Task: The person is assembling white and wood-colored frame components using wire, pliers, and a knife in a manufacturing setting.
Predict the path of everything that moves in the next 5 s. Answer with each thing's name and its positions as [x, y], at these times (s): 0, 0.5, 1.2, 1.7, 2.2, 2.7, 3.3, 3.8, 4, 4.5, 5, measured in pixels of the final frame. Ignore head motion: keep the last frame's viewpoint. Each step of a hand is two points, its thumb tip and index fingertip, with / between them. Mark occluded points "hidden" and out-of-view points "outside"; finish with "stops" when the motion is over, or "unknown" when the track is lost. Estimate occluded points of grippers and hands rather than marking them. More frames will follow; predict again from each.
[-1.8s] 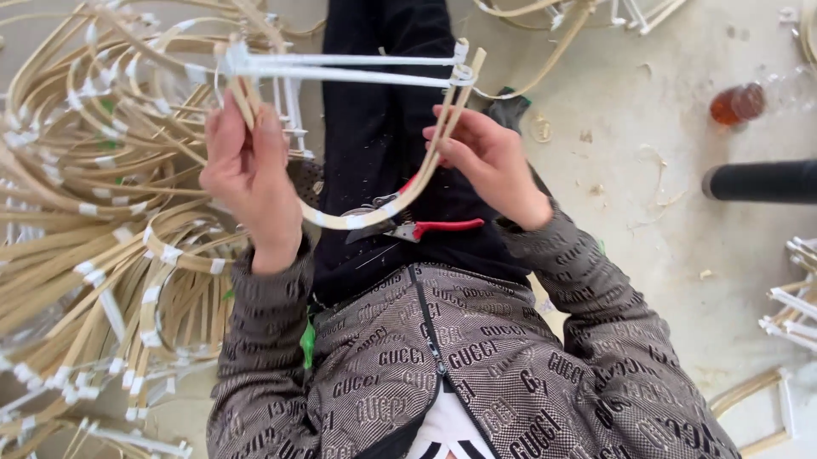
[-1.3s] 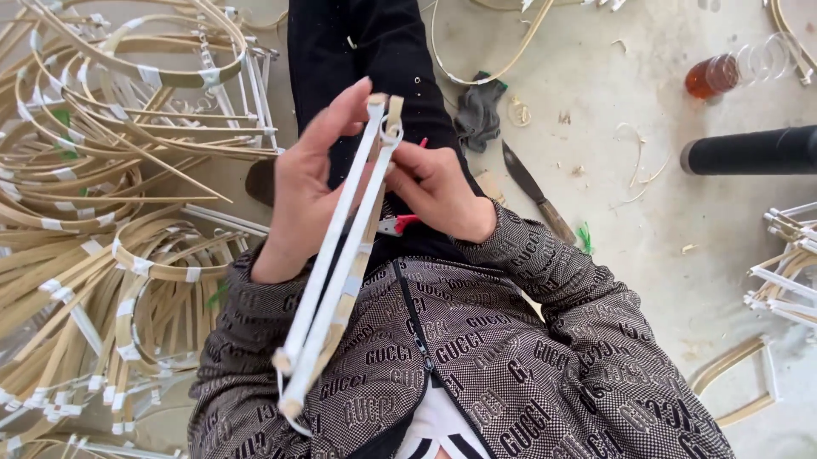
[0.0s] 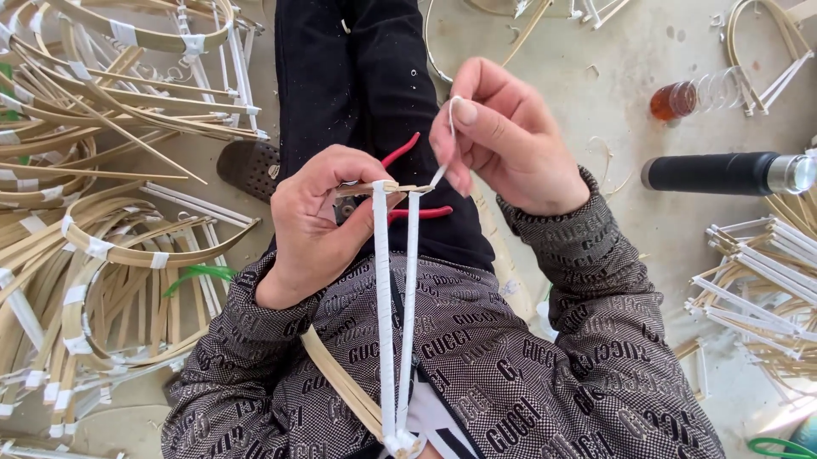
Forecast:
curved bamboo frame with white-wrapped crossbars: [393, 312] [381, 307] [378, 300] [374, 303] [372, 305] [364, 305] [370, 291] [394, 272] [397, 275] [407, 286] [411, 294]
left hand: [391, 194]/[384, 178] [386, 178]/[375, 164] [377, 176]/[372, 162] [410, 192]/[365, 160] [404, 187]/[374, 162] [384, 172]/[362, 164] [362, 157]/[357, 141] [407, 202]/[369, 137] [409, 204]/[371, 140] [417, 209]/[380, 149] [419, 221]/[390, 162]
right hand: [466, 105]/[464, 115] [446, 87]/[434, 101] [427, 81]/[417, 95] [427, 84]/[417, 96] [410, 79]/[412, 92] [391, 81]/[399, 80] [385, 54]/[394, 54] [394, 59]/[403, 62] [403, 109]/[417, 105] [418, 128]/[426, 120] [439, 158]/[447, 146]

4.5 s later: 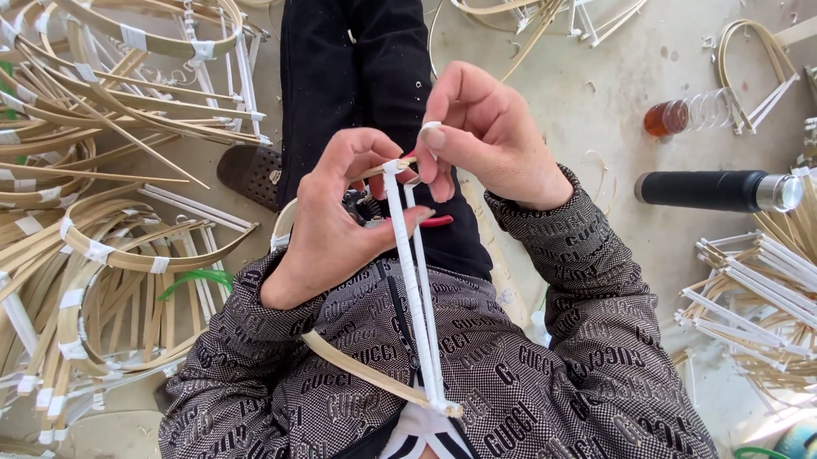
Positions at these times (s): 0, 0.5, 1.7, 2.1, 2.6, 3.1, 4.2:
curved bamboo frame with white-wrapped crossbars: [414, 287] [419, 294] [425, 315] [413, 312] [405, 301] [414, 306] [406, 314]
left hand: [425, 211]/[390, 150] [427, 223]/[401, 163] [420, 200]/[409, 174] [407, 197]/[400, 174] [389, 172]/[380, 154] [417, 190]/[402, 165] [409, 193]/[396, 176]
right hand: [430, 131]/[438, 124] [451, 161]/[460, 150] [438, 101]/[449, 96] [446, 52]/[451, 60] [463, 40]/[467, 53] [430, 47]/[428, 53] [355, 112]/[371, 95]

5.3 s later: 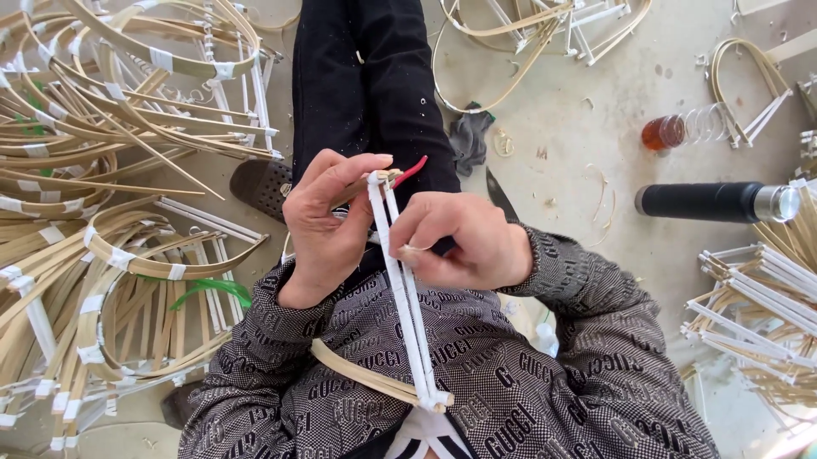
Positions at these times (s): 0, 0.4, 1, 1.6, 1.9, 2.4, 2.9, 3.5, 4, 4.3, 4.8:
curved bamboo frame with white-wrapped crossbars: [402, 291] [395, 286] [364, 267] [365, 298] [366, 296] [363, 301] [358, 303] [299, 263] [327, 251] [321, 262] [317, 282]
left hand: [377, 184]/[384, 160] [383, 178]/[386, 161] [373, 155]/[379, 140] [392, 186]/[400, 172] [394, 189]/[402, 174] [392, 186]/[398, 171] [388, 191]/[398, 177] [358, 189]/[376, 166] [377, 128]/[380, 139] [376, 119]/[370, 134] [375, 149]/[374, 162]
right hand: [410, 254]/[424, 241] [418, 207]/[428, 199] [440, 152]/[452, 148] [418, 163]/[414, 168] [420, 169]/[416, 171] [420, 182]/[416, 177] [417, 206]/[425, 204] [408, 180]/[422, 181] [396, 152]/[417, 151] [395, 147]/[419, 145] [402, 166]/[425, 160]

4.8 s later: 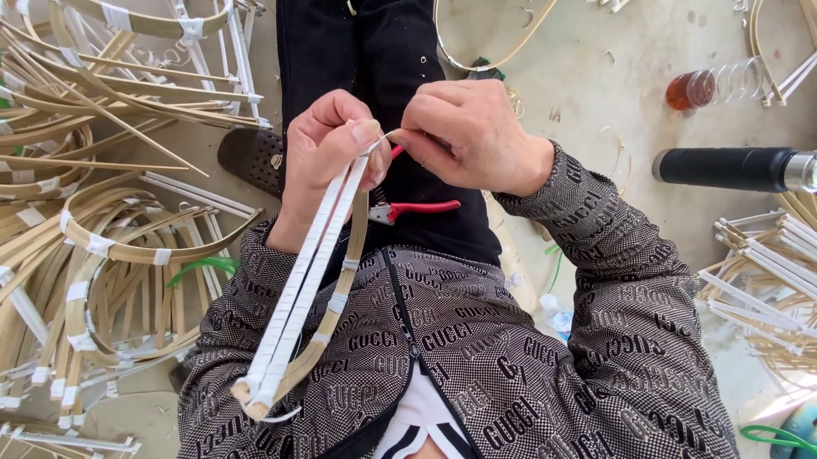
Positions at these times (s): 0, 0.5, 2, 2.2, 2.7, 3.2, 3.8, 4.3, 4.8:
curved bamboo frame with white-wrapped crossbars: [308, 270] [311, 297] [352, 319] [353, 318] [353, 293] [357, 286] [298, 278] [309, 305] [385, 311]
left hand: [365, 124]/[365, 138] [349, 198]/[370, 147] [400, 197]/[391, 178] [410, 204]/[418, 177] [381, 167]/[387, 153] [377, 169]/[385, 141] [378, 178]/[391, 164] [408, 218]/[432, 191] [404, 197]/[417, 182]
right hand: [397, 141]/[422, 134] [387, 149]/[412, 139] [414, 157]/[419, 132] [419, 152]/[426, 141] [419, 187]/[421, 174] [426, 170]/[417, 159] [428, 164]/[424, 151] [418, 169]/[397, 158] [419, 202]/[420, 172]

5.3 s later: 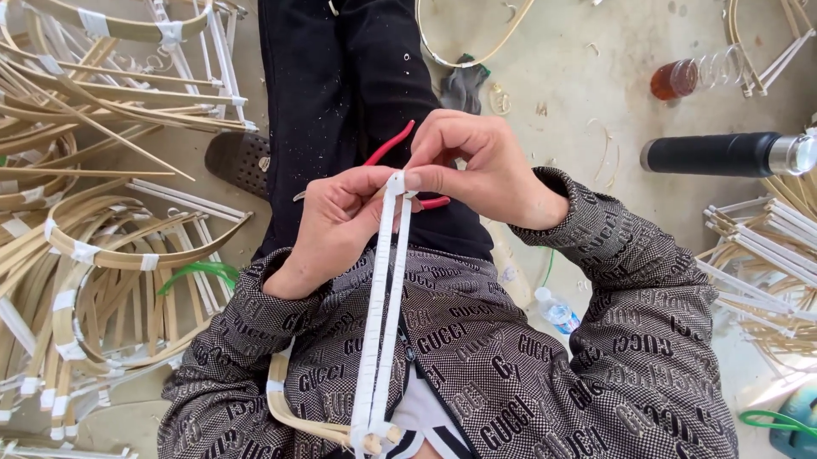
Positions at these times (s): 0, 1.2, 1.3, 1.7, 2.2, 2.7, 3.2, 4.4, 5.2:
curved bamboo frame with white-wrapped crossbars: [380, 309] [368, 292] [368, 293] [366, 287] [367, 285] [362, 281] [353, 271] [373, 280] [337, 260]
left hand: [396, 196]/[412, 178] [383, 183]/[400, 170] [388, 184]/[404, 173] [390, 179]/[408, 163] [385, 178]/[401, 160] [387, 175]/[401, 158] [390, 173]/[402, 155] [407, 183]/[421, 162] [397, 179]/[406, 153]
right hand: [411, 183]/[417, 177] [416, 190]/[396, 178] [417, 188]/[390, 176] [411, 181]/[391, 170] [410, 174]/[399, 160] [408, 161]/[402, 149] [413, 177]/[399, 157] [409, 168]/[402, 160] [423, 178]/[390, 153]

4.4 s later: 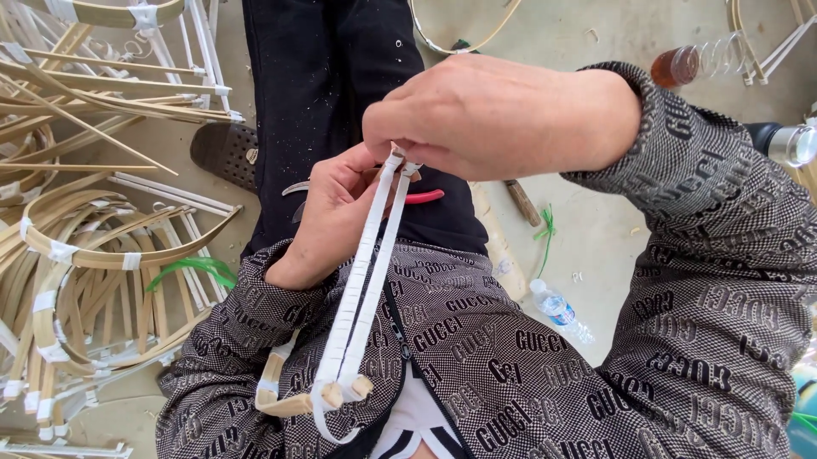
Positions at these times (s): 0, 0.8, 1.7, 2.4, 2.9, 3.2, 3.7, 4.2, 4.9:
curved bamboo frame with white-wrapped crossbars: [368, 274] [330, 254] [333, 255] [344, 264] [359, 270] [369, 281] [340, 270] [289, 260] [284, 277]
left hand: [402, 173]/[416, 151] [391, 169]/[400, 141] [398, 173]/[406, 144] [401, 175]/[410, 149] [402, 171]/[412, 154] [400, 169]/[414, 154] [412, 189]/[417, 176] [377, 171]/[382, 142] [354, 167]/[353, 142]
right hand: [403, 157]/[395, 148] [418, 167]/[382, 141] [404, 154]/[399, 141] [411, 166]/[401, 157] [418, 158]/[404, 147] [435, 166]/[412, 149] [418, 177]/[401, 156] [429, 158]/[414, 137] [384, 168]/[399, 159]

